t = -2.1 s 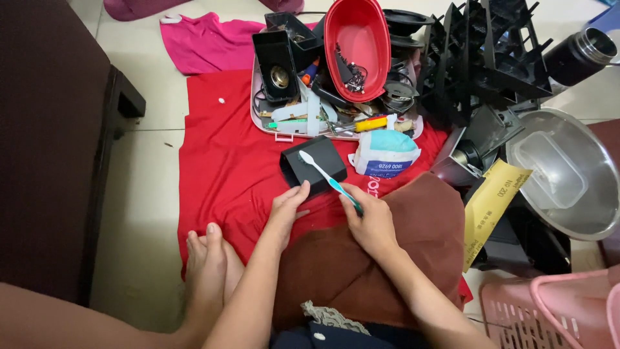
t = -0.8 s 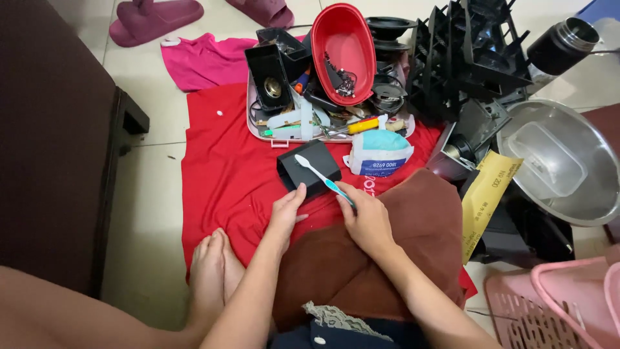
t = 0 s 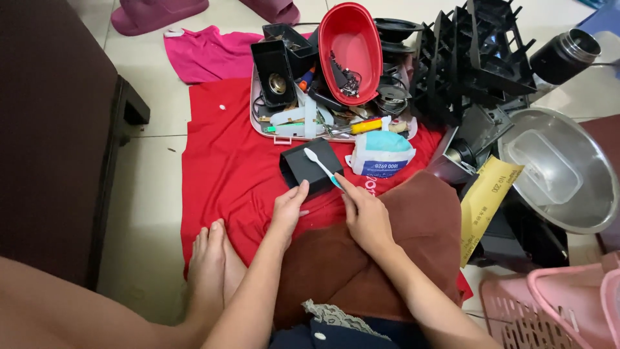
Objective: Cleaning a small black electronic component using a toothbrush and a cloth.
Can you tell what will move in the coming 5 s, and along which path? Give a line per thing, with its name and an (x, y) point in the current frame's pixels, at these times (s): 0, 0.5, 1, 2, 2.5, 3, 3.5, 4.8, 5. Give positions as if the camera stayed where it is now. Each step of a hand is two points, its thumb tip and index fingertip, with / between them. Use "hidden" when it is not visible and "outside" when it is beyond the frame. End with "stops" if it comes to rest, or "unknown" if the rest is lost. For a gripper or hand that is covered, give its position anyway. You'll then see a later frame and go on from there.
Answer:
black plastic speaker casing: (311, 167) (310, 166) (310, 165) (315, 167) (304, 172) (295, 161) (276, 142) (304, 167) (304, 167)
teal and white toothbrush: (330, 175) (328, 176) (323, 180) (350, 177) (338, 179) (342, 183) (346, 161) (407, 165) (407, 165)
brown cloth: (373, 259) (373, 259) (373, 259) (373, 259) (373, 259) (373, 259) (373, 259) (386, 253) (392, 255)
left hand: (309, 180)/(305, 186) (307, 178)/(304, 185) (308, 178)/(303, 185) (311, 179)/(308, 187) (299, 160)/(288, 166) (252, 137)/(267, 143) (301, 144)/(286, 150) (385, 216)/(367, 206) (375, 213)/(361, 204)
right hand: (346, 197)/(335, 175) (344, 197)/(333, 176) (338, 199)/(326, 181) (356, 189)/(348, 171) (343, 190)/(337, 174) (343, 185)/(337, 172) (348, 169)/(347, 158) (431, 210)/(455, 201) (423, 213)/(455, 212)

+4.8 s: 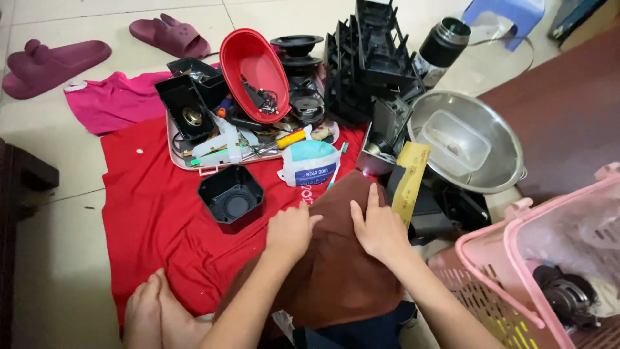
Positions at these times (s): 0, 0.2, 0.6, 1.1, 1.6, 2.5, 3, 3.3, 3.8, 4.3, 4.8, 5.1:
black plastic speaker casing: (232, 199) (232, 199) (232, 199) (232, 199) (224, 179) (254, 208) (248, 208) hidden hidden hidden hidden (236, 190)
brown cloth: (334, 254) (340, 254) (291, 251) (270, 230) (279, 245) (267, 265) (261, 248) (261, 232) (233, 193) (233, 203) (225, 203) (225, 202)
left hand: (317, 220)/(301, 214) (308, 220)/(295, 214) (261, 190)/(255, 193) (185, 172)/(190, 171) (196, 176)/(198, 169) (232, 202)/(233, 196) (244, 204)/(246, 202) (235, 197)/(241, 193) (200, 205)/(211, 203) (210, 213)/(211, 208) (203, 210)/(207, 202) (192, 207)/(201, 199)
right hand: (352, 205)/(375, 190) (347, 209)/(377, 201) (284, 214)/(294, 228) (225, 201)/(216, 183) (227, 203)/(232, 198) (257, 241)/(252, 234) (257, 228)/(252, 225) (260, 198)/(260, 209) (232, 190)/(245, 183) (239, 205)/(239, 207) (235, 213)/(230, 190) (234, 212)/(230, 201)

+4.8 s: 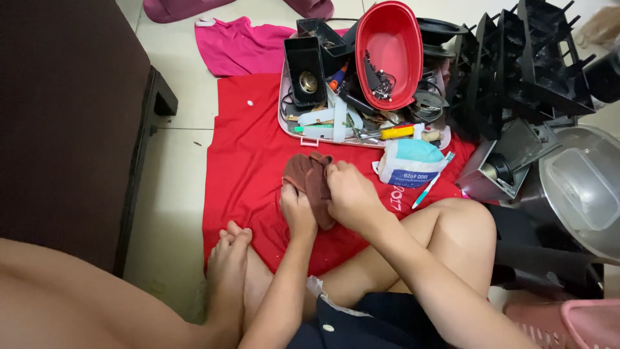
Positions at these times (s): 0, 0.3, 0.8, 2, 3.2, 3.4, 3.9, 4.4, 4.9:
black plastic speaker casing: hidden (334, 178) (326, 193) stops
brown cloth: (312, 184) (308, 182) (312, 187) (314, 187) (316, 192) stops
left hand: (300, 189)/(303, 181) (292, 183)/(300, 177) (298, 177)/(309, 172) stops
right hand: (334, 204)/(335, 180) (327, 201)/(324, 188) (319, 210)/(318, 210) (317, 213)/(317, 209) (326, 204)/(317, 204) (314, 196)/(312, 207) (305, 198)/(311, 210) (308, 198)/(315, 209) (310, 198)/(317, 208)

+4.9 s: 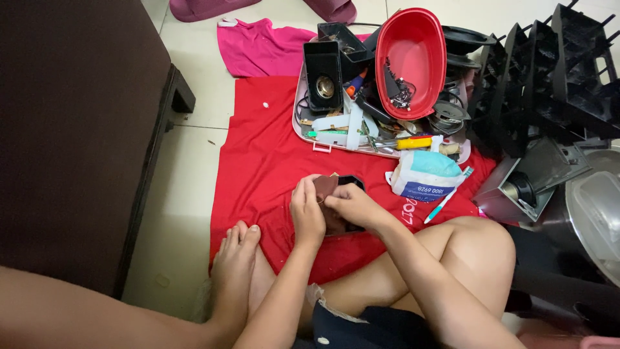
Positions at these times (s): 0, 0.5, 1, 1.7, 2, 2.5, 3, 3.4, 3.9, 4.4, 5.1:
black plastic speaker casing: (339, 204) (321, 195) (326, 209) (365, 238) (410, 265) (417, 222) (379, 190) (321, 175) stops
brown cloth: (328, 198) (398, 187) (484, 232) (398, 214) (406, 206) (394, 172) (415, 225) (426, 225) (415, 216) (430, 211) (484, 223)
left hand: (309, 182)/(323, 178) (322, 186)/(322, 180) (308, 201)/(307, 192) (373, 198)/(372, 197) (363, 228)/(386, 210) (382, 201)/(380, 188) (346, 190)/(348, 178) (295, 183)/(288, 180) (330, 178)/(320, 190) (438, 238)/(433, 216) (403, 154)/(395, 157)
right hand: (322, 203)/(328, 213) (453, 179)/(446, 165) (605, 242)/(600, 219) (393, 192)/(412, 168) (401, 183)/(407, 191) (457, 229)/(464, 235) (408, 205)/(381, 209) (439, 231)/(409, 227) (412, 228)/(397, 223) (432, 228)/(418, 226) outside/(584, 242)

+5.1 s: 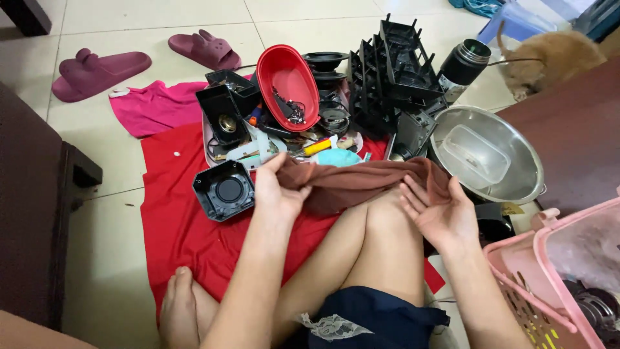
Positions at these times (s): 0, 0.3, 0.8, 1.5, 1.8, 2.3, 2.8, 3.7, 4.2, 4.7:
brown cloth: (360, 181) (343, 181) (338, 179) (305, 186) (295, 186) (349, 150) (365, 231) (353, 241) stops
left hand: (281, 148)/(283, 154) (255, 137)/(263, 148) (291, 148)/(274, 153) (285, 149)/(277, 152) (268, 142)/(261, 145) (268, 144)/(270, 146) (318, 282)/(265, 249) (316, 252)/(307, 232) (311, 254)/(306, 232) (352, 240)/(343, 210)
right hand: (461, 170)/(427, 171) (438, 168)/(411, 177) (437, 177)/(451, 183) (331, 223)/(335, 211) (324, 230)/(325, 219) (412, 158)/(429, 147) (432, 305)/(452, 296) (353, 211)/(359, 199) (365, 223)/(369, 200) (376, 227)/(382, 202)

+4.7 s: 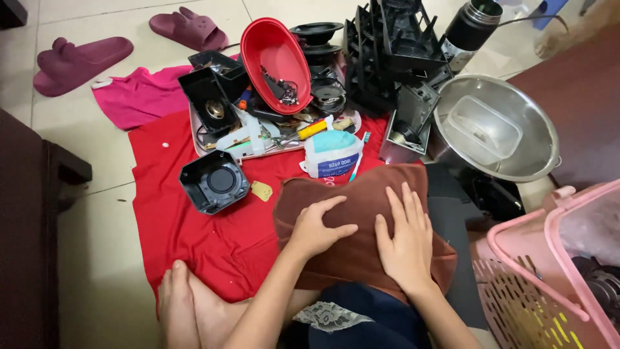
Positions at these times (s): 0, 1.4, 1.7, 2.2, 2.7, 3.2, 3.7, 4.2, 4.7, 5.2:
left hand: (355, 231)/(347, 199) (355, 237)/(334, 210) (355, 234)/(337, 211) (352, 232)/(335, 213) (352, 233)/(334, 214) (296, 211)/(298, 195) (283, 217)/(282, 188) (275, 214)/(280, 190) (297, 192)/(305, 188) (310, 189)/(308, 187)
right hand: (381, 218)/(387, 190) (346, 204)/(352, 190) (344, 204)/(349, 193) stops

